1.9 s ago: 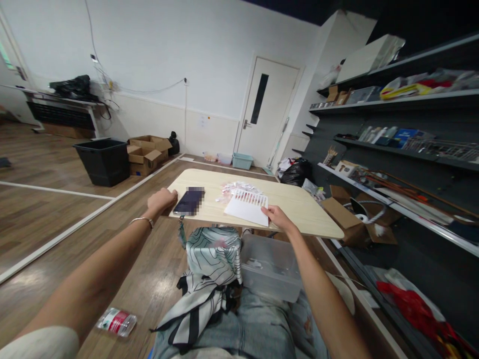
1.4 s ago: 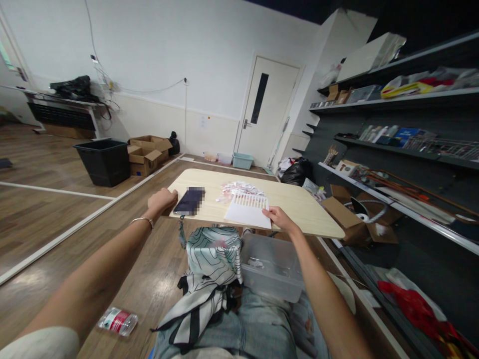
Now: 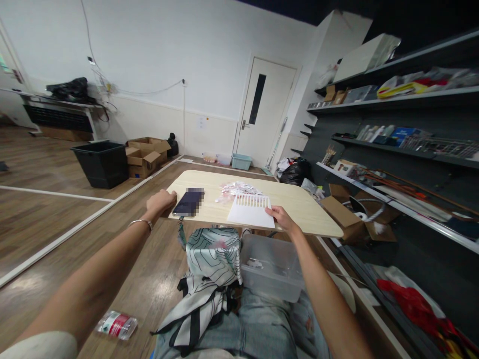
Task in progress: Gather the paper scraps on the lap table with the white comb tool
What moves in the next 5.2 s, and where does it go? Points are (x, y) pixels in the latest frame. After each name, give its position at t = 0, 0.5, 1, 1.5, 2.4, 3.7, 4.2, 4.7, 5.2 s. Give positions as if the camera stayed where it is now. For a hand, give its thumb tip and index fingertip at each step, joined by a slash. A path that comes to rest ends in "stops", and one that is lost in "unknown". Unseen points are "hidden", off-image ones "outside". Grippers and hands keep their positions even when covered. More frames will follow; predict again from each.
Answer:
white comb tool: (251, 210) (264, 196) (266, 201) (266, 201) (267, 202) (263, 203) (264, 204) (263, 204) (259, 204)
right hand: (265, 210)/(265, 215) (275, 199)/(271, 199) (278, 198)/(274, 199) (279, 201)/(278, 205) (280, 201)/(279, 205) (277, 201)/(274, 204) (278, 202)/(277, 207) (277, 202)/(276, 207) (273, 202)/(271, 206)

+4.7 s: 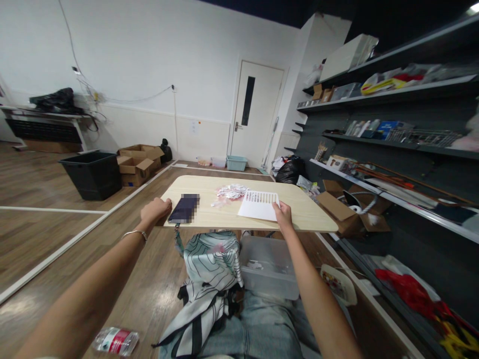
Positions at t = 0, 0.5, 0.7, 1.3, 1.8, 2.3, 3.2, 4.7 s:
white comb tool: (259, 204) (254, 205) (257, 204) (258, 205) (256, 206) (256, 206) (253, 205) (247, 207)
right hand: (272, 201)/(271, 207) (268, 202)/(266, 206) (269, 200)/(267, 203) (270, 201)/(269, 205) (269, 202)/(267, 206) (268, 201)/(266, 204) (266, 203)/(264, 205) (258, 209)/(256, 207)

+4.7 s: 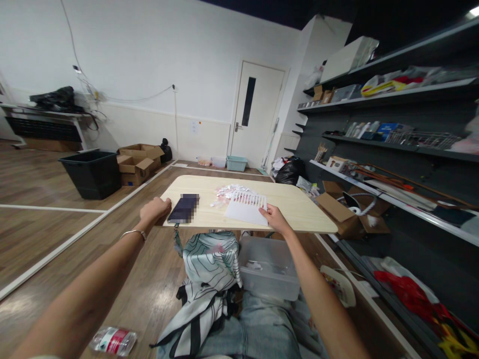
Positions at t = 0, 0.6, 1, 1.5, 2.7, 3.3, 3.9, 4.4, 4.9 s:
white comb tool: (247, 207) (247, 210) (246, 212) (246, 211) (245, 212) (246, 213) (247, 212) (253, 203) (258, 202)
right hand: (258, 210)/(256, 207) (257, 211)/(255, 209) (257, 211)/(255, 210) (256, 211)/(255, 211) (256, 213)/(254, 212) (256, 214)/(254, 214) (259, 211)/(256, 210) (264, 205)/(261, 203) (271, 199)/(266, 199)

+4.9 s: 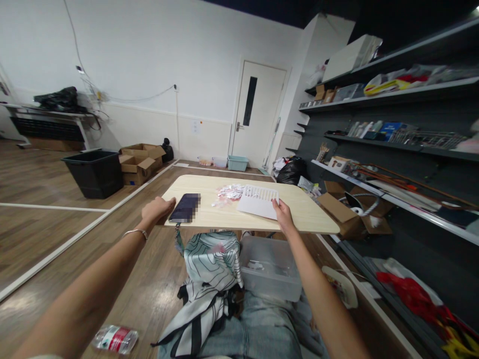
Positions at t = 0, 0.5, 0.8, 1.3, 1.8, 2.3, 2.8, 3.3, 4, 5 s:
white comb tool: (259, 201) (263, 200) (258, 204) (260, 199) (277, 195) (272, 196) (273, 198) (269, 199) (266, 200) (264, 202)
right hand: (272, 199)/(268, 199) (275, 198)/(271, 200) (271, 201)/(269, 202) (274, 199)/(271, 201) (287, 198)/(283, 199) (283, 198)/(281, 200) (284, 198)/(282, 199) (283, 197)/(279, 201) (280, 198)/(276, 203) (279, 198)/(275, 203)

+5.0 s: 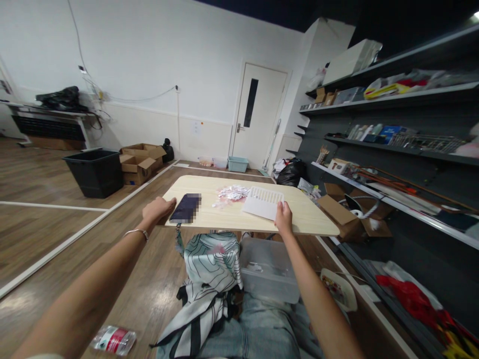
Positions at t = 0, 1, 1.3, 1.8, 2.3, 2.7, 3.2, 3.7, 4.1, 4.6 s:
right hand: (279, 200)/(275, 205) (277, 201)/(275, 207) (277, 201)/(276, 208) (275, 201)/(275, 207) (275, 200)/(274, 207) (275, 201)/(273, 207) (274, 201)/(272, 207) (273, 197)/(273, 202) (270, 196)/(272, 202) (269, 196)/(269, 199)

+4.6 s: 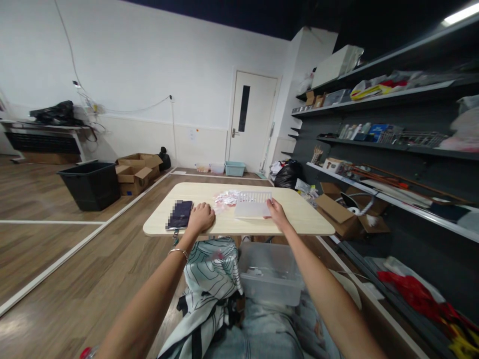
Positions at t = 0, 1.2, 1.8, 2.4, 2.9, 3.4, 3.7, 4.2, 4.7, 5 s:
left hand: (212, 209)/(211, 210) (210, 213)/(212, 212) (211, 212)/(211, 212) (211, 212)/(212, 212) (211, 199)/(211, 202) (198, 195)/(202, 195) (203, 196)/(204, 197) (208, 197)/(209, 201) (213, 204)/(209, 214) (213, 205)/(209, 216)
right hand: (265, 198)/(265, 201) (266, 198)/(264, 205) (264, 204)/(264, 204) (270, 211)/(266, 206) stops

